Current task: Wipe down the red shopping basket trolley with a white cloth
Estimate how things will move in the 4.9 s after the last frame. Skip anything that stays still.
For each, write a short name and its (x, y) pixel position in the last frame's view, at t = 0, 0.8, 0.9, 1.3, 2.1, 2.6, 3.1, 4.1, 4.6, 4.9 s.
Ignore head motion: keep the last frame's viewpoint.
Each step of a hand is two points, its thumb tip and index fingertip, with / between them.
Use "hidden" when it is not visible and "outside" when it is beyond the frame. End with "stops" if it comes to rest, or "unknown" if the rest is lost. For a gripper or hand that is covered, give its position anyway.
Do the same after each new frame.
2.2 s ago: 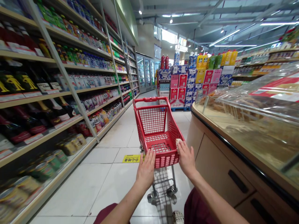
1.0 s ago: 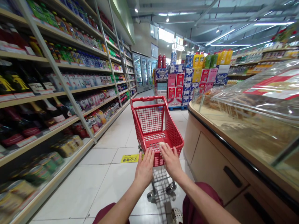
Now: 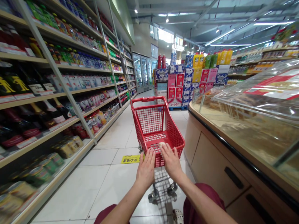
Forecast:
red shopping basket trolley: (156, 138) (157, 137) (157, 137) (157, 136) (157, 135) (156, 133) (150, 134) (145, 136) stops
white cloth: (162, 145) (177, 141) (164, 145) (164, 146) (175, 142) (175, 139) (172, 144) (180, 136) (166, 136) (166, 136)
left hand: (152, 168)/(156, 152) (152, 167)/(155, 152) (152, 167)/(155, 152) (153, 167)/(156, 152) (150, 161)/(154, 149) (155, 154)/(156, 149) (154, 150)/(155, 137) (145, 151)/(146, 137) stops
right hand: (170, 156)/(162, 146) (175, 153)/(171, 143) (171, 155)/(164, 146) (172, 157)/(163, 148) (177, 154)/(169, 144) (183, 148)/(174, 139) (179, 156)/(171, 146) (179, 146)/(175, 135) (175, 146)/(167, 136) (174, 147)/(167, 136)

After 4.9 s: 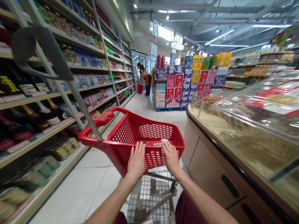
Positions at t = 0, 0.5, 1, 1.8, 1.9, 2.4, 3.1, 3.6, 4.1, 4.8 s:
white cloth: (164, 142) (160, 140) (156, 140) (146, 138) (151, 139) (150, 139) (181, 160) (173, 142) (156, 154) (134, 164)
left hand: (144, 160)/(144, 145) (136, 157)/(137, 142) (114, 151)/(112, 136) (105, 154)/(109, 137) (117, 153)/(121, 137) (127, 155)/(130, 140) (127, 157)/(129, 140) (126, 157)/(128, 140) (125, 158)/(128, 142) (118, 158)/(125, 144)
right hand: (173, 154)/(165, 143) (169, 151)/(160, 141) (157, 148)/(152, 139) (147, 146)/(140, 138) (152, 147)/(146, 138) (159, 150)/(151, 141) (187, 163)/(179, 156) (178, 157)/(172, 147) (162, 161)/(153, 156) (139, 165)/(130, 163)

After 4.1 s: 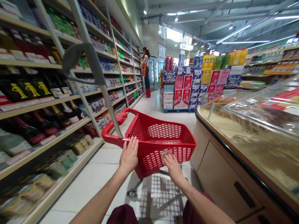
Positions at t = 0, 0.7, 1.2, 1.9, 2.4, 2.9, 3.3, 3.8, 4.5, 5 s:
white cloth: (164, 153) (143, 160) (121, 149) (163, 139) (174, 138) (175, 139) (192, 142) (174, 141) (169, 141) (183, 142)
left hand: (135, 154)/(138, 139) (129, 153)/(135, 141) (112, 151)/(117, 135) (133, 151)/(135, 138) (142, 152)/(144, 139) (144, 154)/(146, 140) (143, 155)/(145, 141) stops
right hand: (170, 161)/(161, 155) (148, 162)/(139, 159) (125, 159)/(119, 153) (165, 147)/(158, 139) (176, 147)/(169, 139) (182, 150)/(174, 141) (192, 150)/(186, 142) (184, 152)/(175, 141) (180, 153)/(171, 142) (184, 152)/(176, 141)

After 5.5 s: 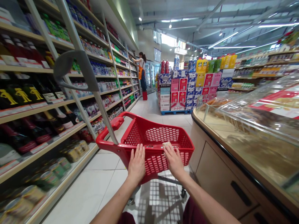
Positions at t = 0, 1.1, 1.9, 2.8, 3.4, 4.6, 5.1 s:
red shopping basket trolley: (151, 147) (152, 147) (152, 148) (150, 145) (156, 150) (156, 146) (157, 146)
white cloth: (166, 146) (171, 145) (176, 144) (173, 143) (137, 127) (137, 143) (157, 140)
left hand: (143, 162)/(144, 148) (145, 162)/(146, 148) (146, 162)/(146, 148) (116, 152)/(116, 140) (117, 159)/(121, 141) (113, 160)/(119, 142) (144, 157)/(149, 143)
right hand: (176, 156)/(167, 146) (177, 155)/(169, 145) (180, 155)/(172, 144) (175, 150)/(167, 141) (143, 135)/(135, 126) (139, 155)/(131, 151) (164, 153)/(156, 142)

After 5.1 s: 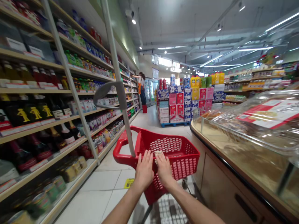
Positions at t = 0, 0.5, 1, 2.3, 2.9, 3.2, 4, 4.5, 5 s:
red shopping basket trolley: (159, 159) (155, 158) (153, 159) (154, 162) (155, 162) (154, 162) (152, 162) stops
white cloth: (158, 154) (173, 155) (182, 155) (195, 166) (177, 165) (170, 175) (146, 167) (139, 183) (127, 185)
left hand: (147, 171)/(151, 156) (145, 173)/(148, 158) (151, 174)/(153, 160) (150, 181)/(151, 163) (148, 181)/(150, 164) (148, 181)/(151, 164) (137, 181)/(140, 163) (122, 179)/(124, 161) (113, 178)/(116, 160)
right hand: (166, 166)/(158, 156) (178, 165)/(171, 156) (188, 164)/(183, 156) (199, 180)/(191, 169) (185, 181)/(176, 172) (176, 184)/(167, 176) (154, 185)/(147, 178) (142, 188)/(135, 184) (128, 188)/(123, 184)

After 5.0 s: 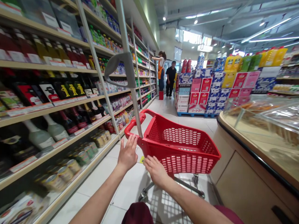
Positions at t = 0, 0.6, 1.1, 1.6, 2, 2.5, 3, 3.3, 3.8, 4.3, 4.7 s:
white cloth: (145, 161) (179, 143) (187, 145) (210, 149) (208, 150) (212, 149) (201, 149) (212, 151) (200, 147) (201, 148) (190, 147)
left hand: (134, 152)/(137, 137) (157, 153)/(159, 139) (163, 155)/(165, 143) (168, 159)/(168, 145) (168, 160)/(168, 145) (168, 161)/(169, 146) (168, 162)/(169, 146) (169, 162)/(170, 147) (170, 163)/(171, 148) (172, 163)/(173, 148) (175, 163)/(177, 149)
right hand: (146, 163)/(142, 159) (183, 150)/(176, 142) (197, 154)/(188, 145) (209, 160)/(201, 148) (214, 160)/(206, 149) (211, 160)/(204, 149) (209, 162)/(201, 150) (214, 162)/(207, 151) (208, 161)/(200, 149) (205, 160)/(196, 148) (201, 159)/(191, 147)

